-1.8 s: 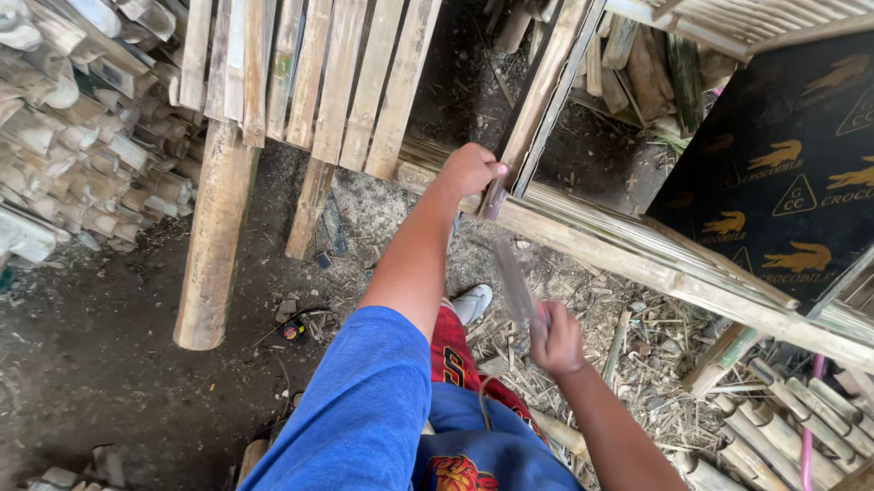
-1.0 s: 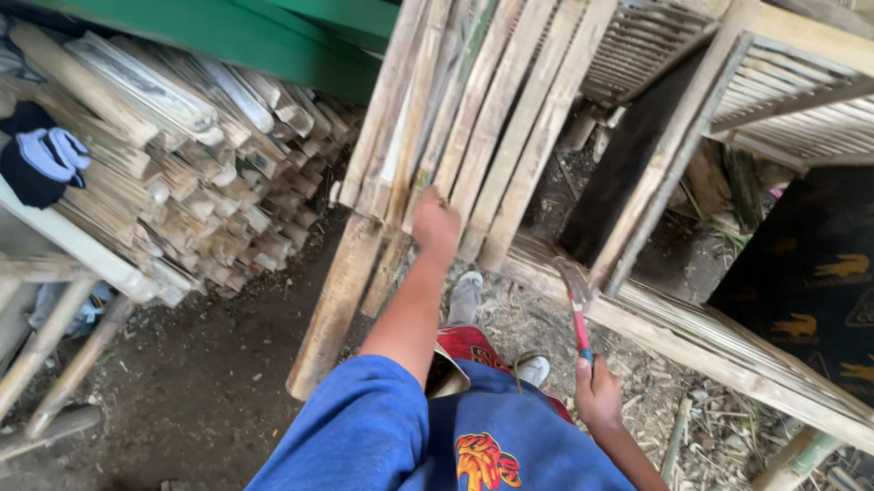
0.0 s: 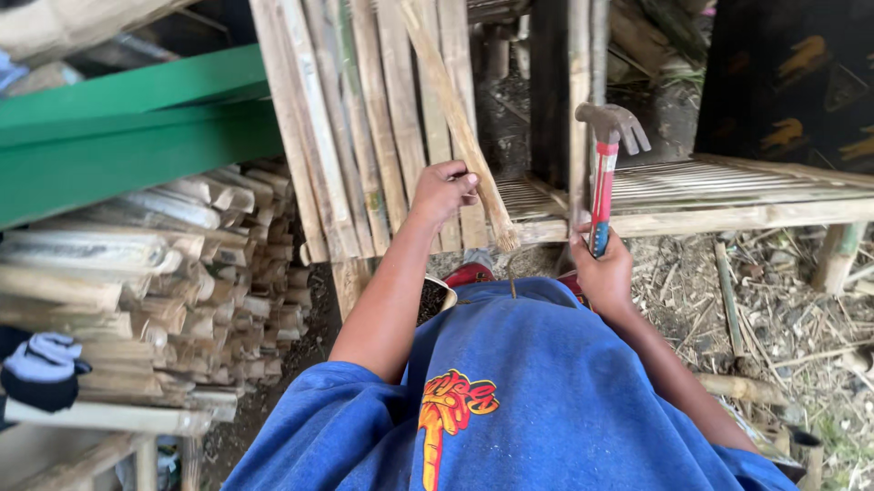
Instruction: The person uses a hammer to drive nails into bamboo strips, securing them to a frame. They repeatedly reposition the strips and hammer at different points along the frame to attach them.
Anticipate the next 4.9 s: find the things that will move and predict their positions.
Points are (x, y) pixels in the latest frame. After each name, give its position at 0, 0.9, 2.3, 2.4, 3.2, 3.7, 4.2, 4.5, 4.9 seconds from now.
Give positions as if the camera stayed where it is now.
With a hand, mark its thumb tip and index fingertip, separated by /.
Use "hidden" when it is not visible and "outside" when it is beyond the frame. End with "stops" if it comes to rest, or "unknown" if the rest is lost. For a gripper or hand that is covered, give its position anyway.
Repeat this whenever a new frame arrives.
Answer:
claw hammer with red and blue handle: (604, 184) (609, 131) (675, 201) (664, 188) (636, 128) (647, 79) outside outside outside
tan bamboo strip: (445, 98) (611, 49) (622, 41) (622, 41) (589, 52) (561, 44) stops
left hand: (476, 177)/(480, 173) (579, 188)/(576, 184) (494, 276)/(491, 266) (501, 276)/(494, 267) (545, 115)/(548, 104) outside outside outside outside
right hand: (575, 241)/(581, 235) (598, 180)/(606, 176) (646, 243)/(651, 238) (644, 226)/(650, 220) (615, 170)/(626, 168) (645, 111)/(650, 118) outside outside outside

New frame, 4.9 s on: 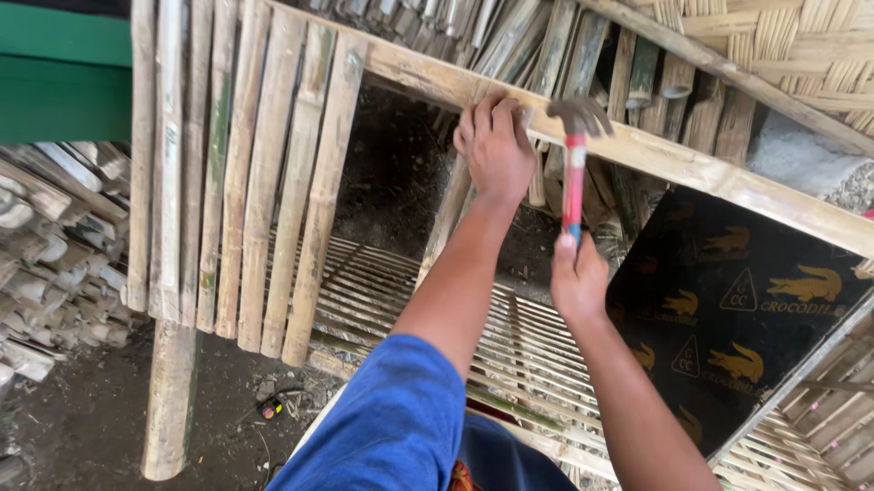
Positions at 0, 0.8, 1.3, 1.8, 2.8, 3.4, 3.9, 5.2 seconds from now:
claw hammer with red and blue handle: (574, 188) (587, 224) (553, 176) (575, 216) (536, 434) (494, 434) (460, 441) (461, 451)
left hand: (520, 119)/(509, 92) (499, 190)/(455, 150) (500, 196)/(455, 153) (498, 195)/(453, 154) (375, 394)/(375, 392) (354, 392)/(348, 377) (426, 432)/(445, 426) (491, 399)/(528, 390)
right hand: (563, 227)/(565, 240) (560, 265)/(555, 264) (548, 235)/(549, 246) (556, 235)/(559, 223) (509, 459)/(499, 461) (465, 469)/(452, 470) (435, 468)/(419, 466) (435, 473)/(419, 469)

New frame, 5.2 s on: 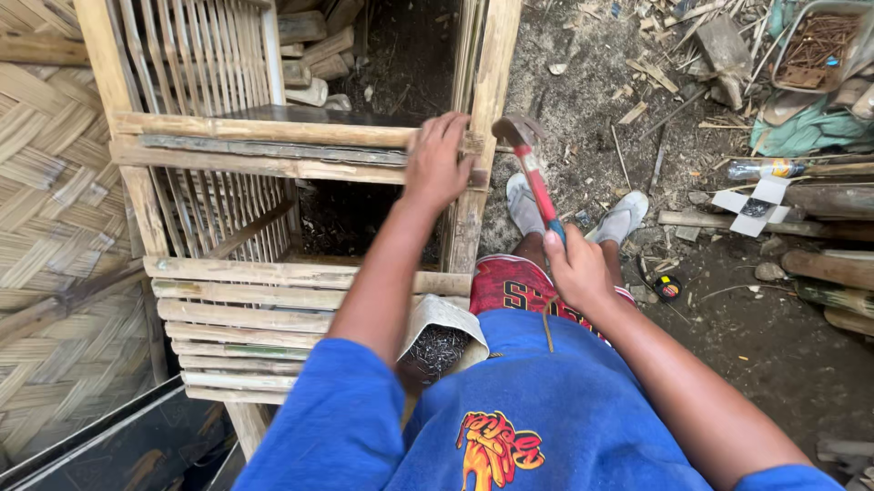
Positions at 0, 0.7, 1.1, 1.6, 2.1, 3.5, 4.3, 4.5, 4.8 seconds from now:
claw hammer with red and blue handle: (539, 191) (562, 236) (561, 268) (525, 218) (555, 198) (551, 200) (482, 103) (475, 96) (447, 84)
pale whitish bamboo strip: (253, 381) (253, 381) (253, 381) (253, 381) (253, 381) (306, 261) (329, 139) (327, 149) (317, 219)
left hand: (475, 158)/(463, 112) (428, 164)/(444, 124) (426, 162)/(441, 129) (424, 174)/(439, 136) (426, 164)/(435, 130) (354, 262)/(343, 250) (410, 150)/(412, 143) (393, 149)/(400, 146) (372, 220)/(366, 216)
right hand: (549, 228)/(561, 239) (555, 277)/(552, 269) (539, 263)/(542, 235) (541, 257)/(548, 251) (561, 236)/(571, 239) (592, 236)/(615, 240) (520, 140)/(543, 156) (513, 128)/(538, 141) (503, 100)/(535, 98)

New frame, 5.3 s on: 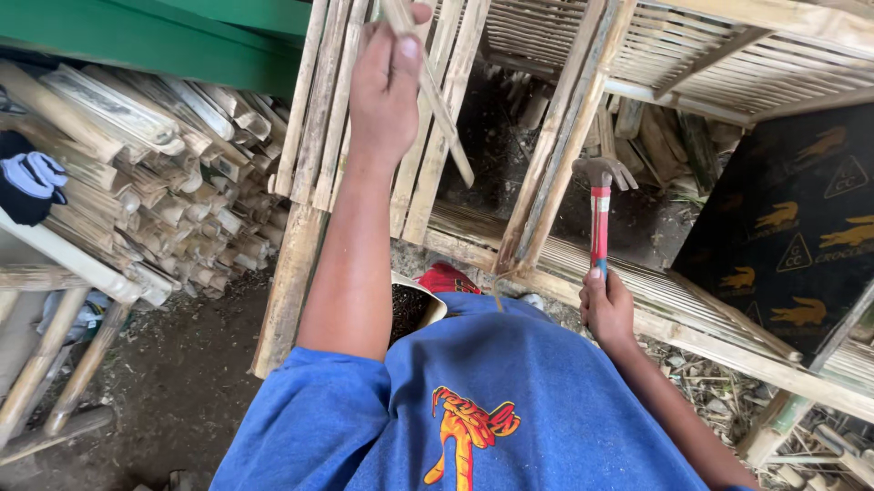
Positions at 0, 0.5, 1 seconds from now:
claw hammer with red and blue handle: (599, 228) (595, 240) (592, 281)
pale whitish bamboo strip: (421, 68) (498, 53) (527, 62)
left hand: (412, 39)/(424, 20) (521, 15)/(529, 29) (553, 56)/(557, 64)
right hand: (595, 267)/(587, 282) (578, 280)/(566, 298) (567, 307)/(550, 322)

